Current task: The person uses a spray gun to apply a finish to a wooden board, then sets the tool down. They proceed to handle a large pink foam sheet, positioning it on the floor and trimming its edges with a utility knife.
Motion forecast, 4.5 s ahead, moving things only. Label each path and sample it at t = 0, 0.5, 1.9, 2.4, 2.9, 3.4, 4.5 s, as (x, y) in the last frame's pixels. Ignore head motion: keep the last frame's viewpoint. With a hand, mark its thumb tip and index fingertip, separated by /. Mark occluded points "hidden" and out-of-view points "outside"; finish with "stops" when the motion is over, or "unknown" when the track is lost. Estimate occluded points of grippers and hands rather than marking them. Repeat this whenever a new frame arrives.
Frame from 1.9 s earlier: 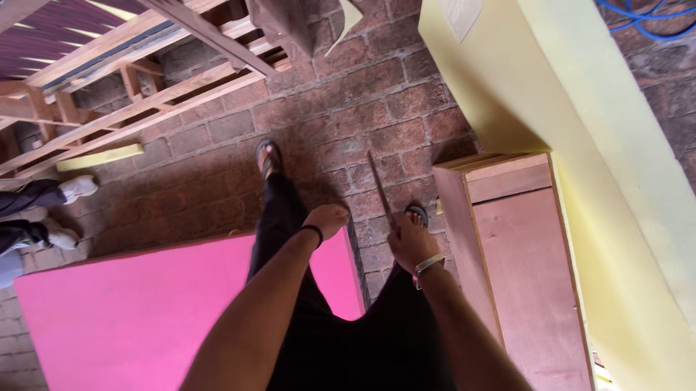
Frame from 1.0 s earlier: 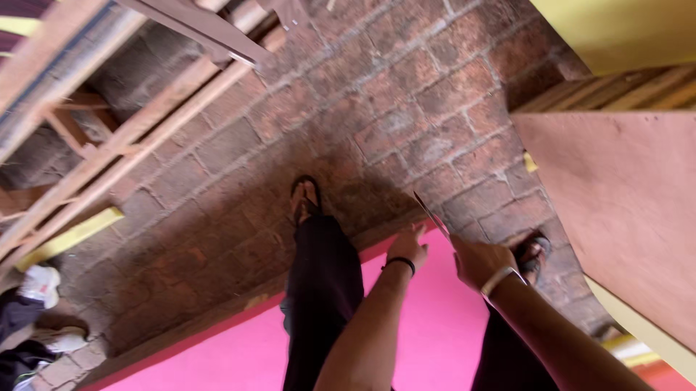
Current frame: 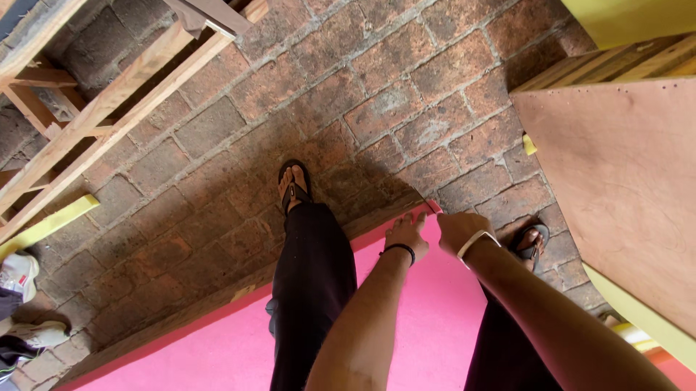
long metal knife blade: (432, 209) (441, 226) (434, 219) (431, 210) (440, 229) (454, 254) (439, 255)
left hand: (422, 241)/(424, 209) (423, 246)/(422, 211) (435, 248)/(426, 210) (423, 247)/(425, 211) (417, 246)/(423, 212) (416, 246)/(418, 213) (408, 254)/(409, 216)
right hand: (448, 233)/(444, 216) (451, 261)/(452, 237) (446, 247)/(448, 225) (449, 240)/(453, 235) (459, 261)/(452, 241) (470, 291)/(460, 268) (451, 294)/(446, 270)

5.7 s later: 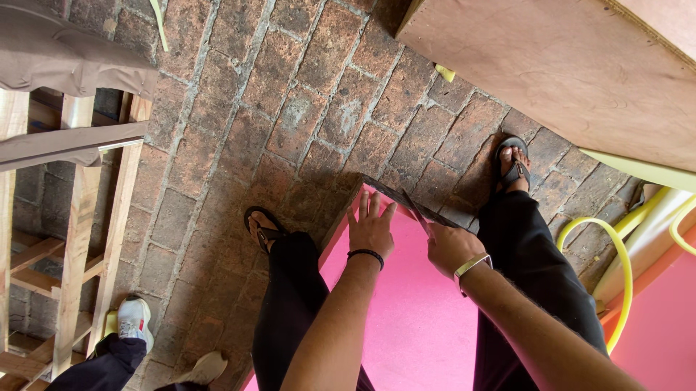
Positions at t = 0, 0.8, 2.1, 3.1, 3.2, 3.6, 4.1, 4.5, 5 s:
long metal knife blade: (419, 216) (414, 211) (453, 217) outside outside hidden outside outside outside
small pink foam rectangle: hidden hidden (334, 123) (228, 32) stops
left hand: (383, 232)/(392, 202) (382, 233)/(391, 203) (328, 129)/(309, 107) outside outside outside (95, 349)/(79, 320) outside outside
right hand: (434, 237)/(432, 242) (428, 230)/(428, 238) (472, 251)/(469, 235) outside outside unknown

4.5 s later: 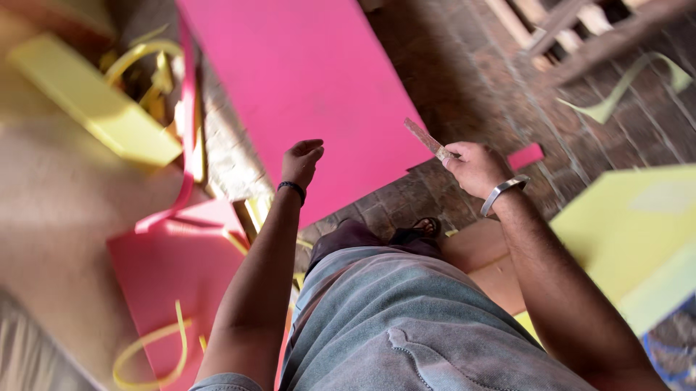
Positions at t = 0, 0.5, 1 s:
long metal knife blade: (428, 141) (242, 155) (161, 125)
left hand: (325, 146)/(324, 138) (198, 209)/(199, 203) (132, 183)/(136, 177)
right hand: (446, 161)/(445, 155) (254, 161)/(260, 144) (170, 133)/(179, 121)

